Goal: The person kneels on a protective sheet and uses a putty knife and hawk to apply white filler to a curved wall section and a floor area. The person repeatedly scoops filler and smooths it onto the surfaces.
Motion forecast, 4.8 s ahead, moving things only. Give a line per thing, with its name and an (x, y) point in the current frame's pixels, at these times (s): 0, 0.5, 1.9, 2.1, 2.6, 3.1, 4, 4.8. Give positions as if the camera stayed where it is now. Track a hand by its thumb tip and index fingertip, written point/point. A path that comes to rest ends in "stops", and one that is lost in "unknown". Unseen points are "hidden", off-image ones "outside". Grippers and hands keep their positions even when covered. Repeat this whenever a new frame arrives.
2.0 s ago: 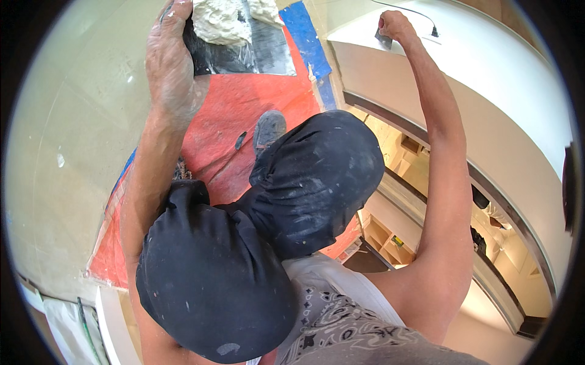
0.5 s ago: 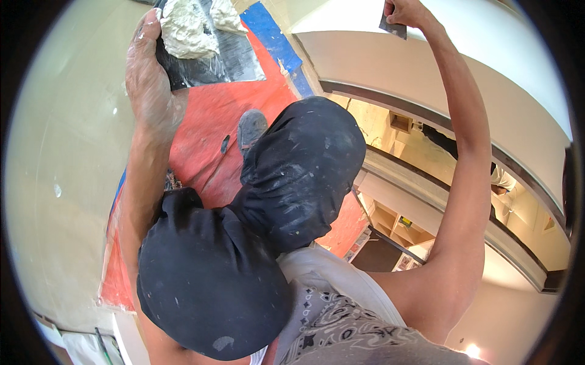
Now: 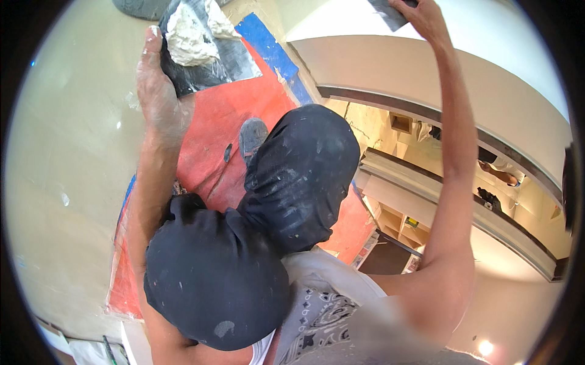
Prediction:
wide steel blade with filler mound (hawk): (207, 48) (239, 39) (239, 40) (260, 25) (263, 27) (253, 40) (225, 51) (239, 64)
dark steel putty scraper: (390, 12) (280, 40) (308, 40) (309, 32) (287, 18) (319, 40) (358, 56) (371, 44)
left hand: (155, 35)/(181, 20) (205, 32)/(222, 26) (213, 17)/(229, 19) (224, 18)/(240, 13) (222, 9)/(241, 3) (231, 5)/(251, 11) (197, 27)/(211, 23) (213, 34)/(227, 37)
right hand: (396, 1)/outside (295, 53)/(278, 50) (320, 56)/(315, 35) (312, 43)/(316, 24) (298, 32)/(281, 28) (328, 55)/(319, 40) (368, 72)/(362, 52) (377, 60)/(365, 45)

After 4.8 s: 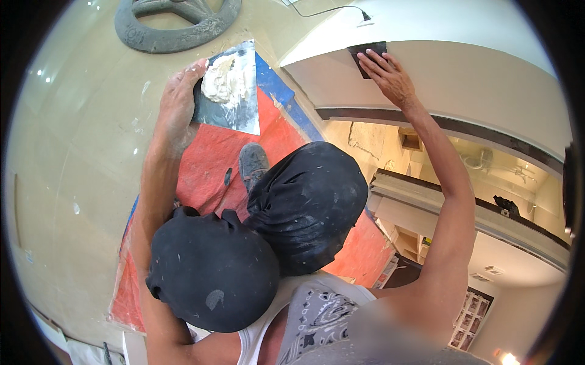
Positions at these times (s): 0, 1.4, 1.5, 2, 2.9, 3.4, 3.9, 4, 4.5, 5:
wide steel blade with filler mound (hawk): (229, 89) (231, 93) (231, 93) (230, 90) (199, 67) (212, 88) (211, 94) (210, 96) (183, 84) (184, 88)
dark steel putty scraper: (367, 58) (355, 39) (356, 35) (382, 21) (290, 68) (291, 65) (257, 78) (257, 83) (290, 68) (318, 79)
right hand: (376, 75)/(362, 61) (357, 21)/(362, 25) (361, 17)/(366, 22) outside/(384, 6) (300, 84)/(288, 69) (298, 72)/(305, 66) (277, 92)/(253, 85) (275, 97)/(252, 90) (298, 72)/(295, 61) (325, 92)/(309, 84)

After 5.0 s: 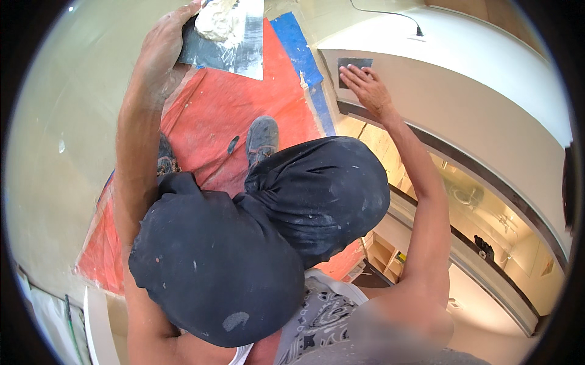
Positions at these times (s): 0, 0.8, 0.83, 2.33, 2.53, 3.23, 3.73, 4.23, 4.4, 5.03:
dark steel putty scraper: (354, 72) (356, 77) (355, 74) (348, 63) (353, 74) (356, 67) (362, 67) (369, 73) (365, 75) (354, 65)
right hand: (356, 87)/(343, 74) (359, 93)/(348, 79) (358, 90)/(347, 77) (350, 77)/(343, 65) (354, 88)/(346, 76) (360, 83)/(351, 70) (365, 84)/(354, 69) (372, 88)/(362, 74) (367, 90)/(357, 77) (359, 80)/(350, 67)

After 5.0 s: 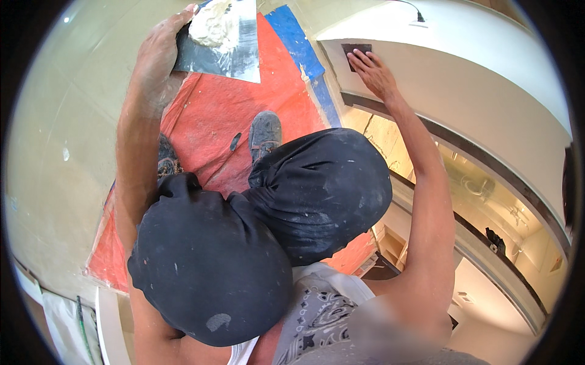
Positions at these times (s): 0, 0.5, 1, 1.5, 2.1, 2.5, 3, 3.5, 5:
wide steel blade with filler mound (hawk): (219, 40) (232, 40) (241, 32) (256, 23) (219, 22) (212, 24) (213, 24) (221, 27) (206, 17)
dark steel putty scraper: (356, 57) (351, 89) (324, 66) (317, 25) (338, 27) (346, 28) (358, 18) (353, 29) (384, 18)
left hand: (184, 13)/(197, 14) (196, 11)/(209, 11) (204, 15)/(222, 13) (210, 5)/outside (167, 11)/(183, 4) (159, 12)/(175, 5) (161, 12)/(176, 4) (167, 12)/(182, 3) (164, 7)/outside
right hand: (362, 72)/(353, 59) (354, 100)/(342, 89) (330, 74)/(336, 67) (330, 41)/(315, 27) (340, 24)/(343, 16) (347, 26)/(350, 18) (362, 15)/(359, 8) (353, 25)/(352, 22) (388, 13)/(388, 11)

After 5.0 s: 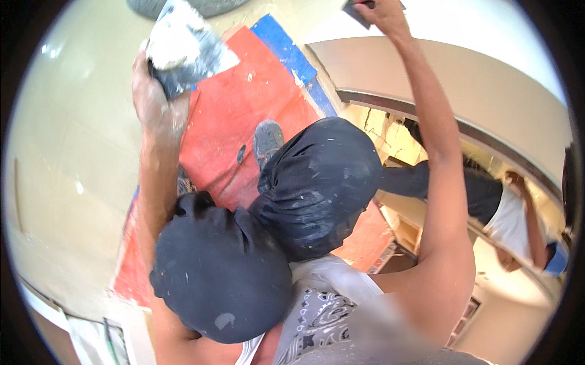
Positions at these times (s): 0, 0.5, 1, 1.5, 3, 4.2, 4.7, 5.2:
wide steel blade with filler mound (hawk): (186, 50) (152, 92) outside (212, 23) hidden hidden hidden hidden
dark steel putty scraper: (359, 12) (278, 80) (282, 9) (308, 12) hidden hidden hidden hidden
left hand: (145, 49)/(161, 33) (115, 78)/(144, 66) outside (218, 4)/outside unknown
right hand: (362, 6)/(362, 4) (288, 88)/(286, 75) (310, 13)/outside (332, 6)/outside unknown

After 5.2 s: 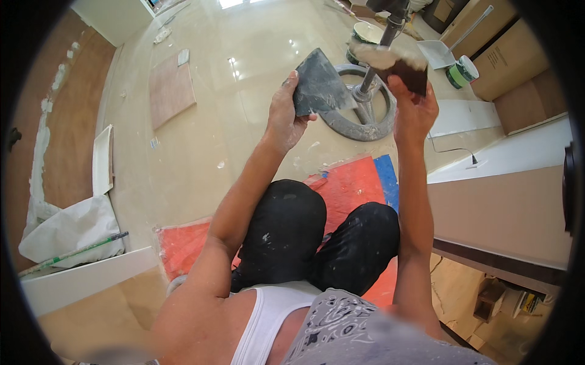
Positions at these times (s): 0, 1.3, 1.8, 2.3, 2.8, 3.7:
wide steel blade with filler mound (hawk): (320, 86) (324, 116) (338, 101) (331, 110) (328, 115) (319, 61)
dark steel putty scraper: (400, 69) (357, 116) (367, 120) (374, 111) (367, 117) (345, 95)
left hand: (296, 74)/(312, 77) (316, 90)/(326, 99) (309, 89)/(323, 88) (317, 82)/(329, 89) (318, 86)/(331, 94) (306, 78)/(310, 59)
right hand: (392, 81)/(400, 71) (377, 127)/(354, 121) (367, 122)/(363, 95) (387, 124)/(368, 116) (387, 126)/(366, 119) (355, 102)/(364, 89)

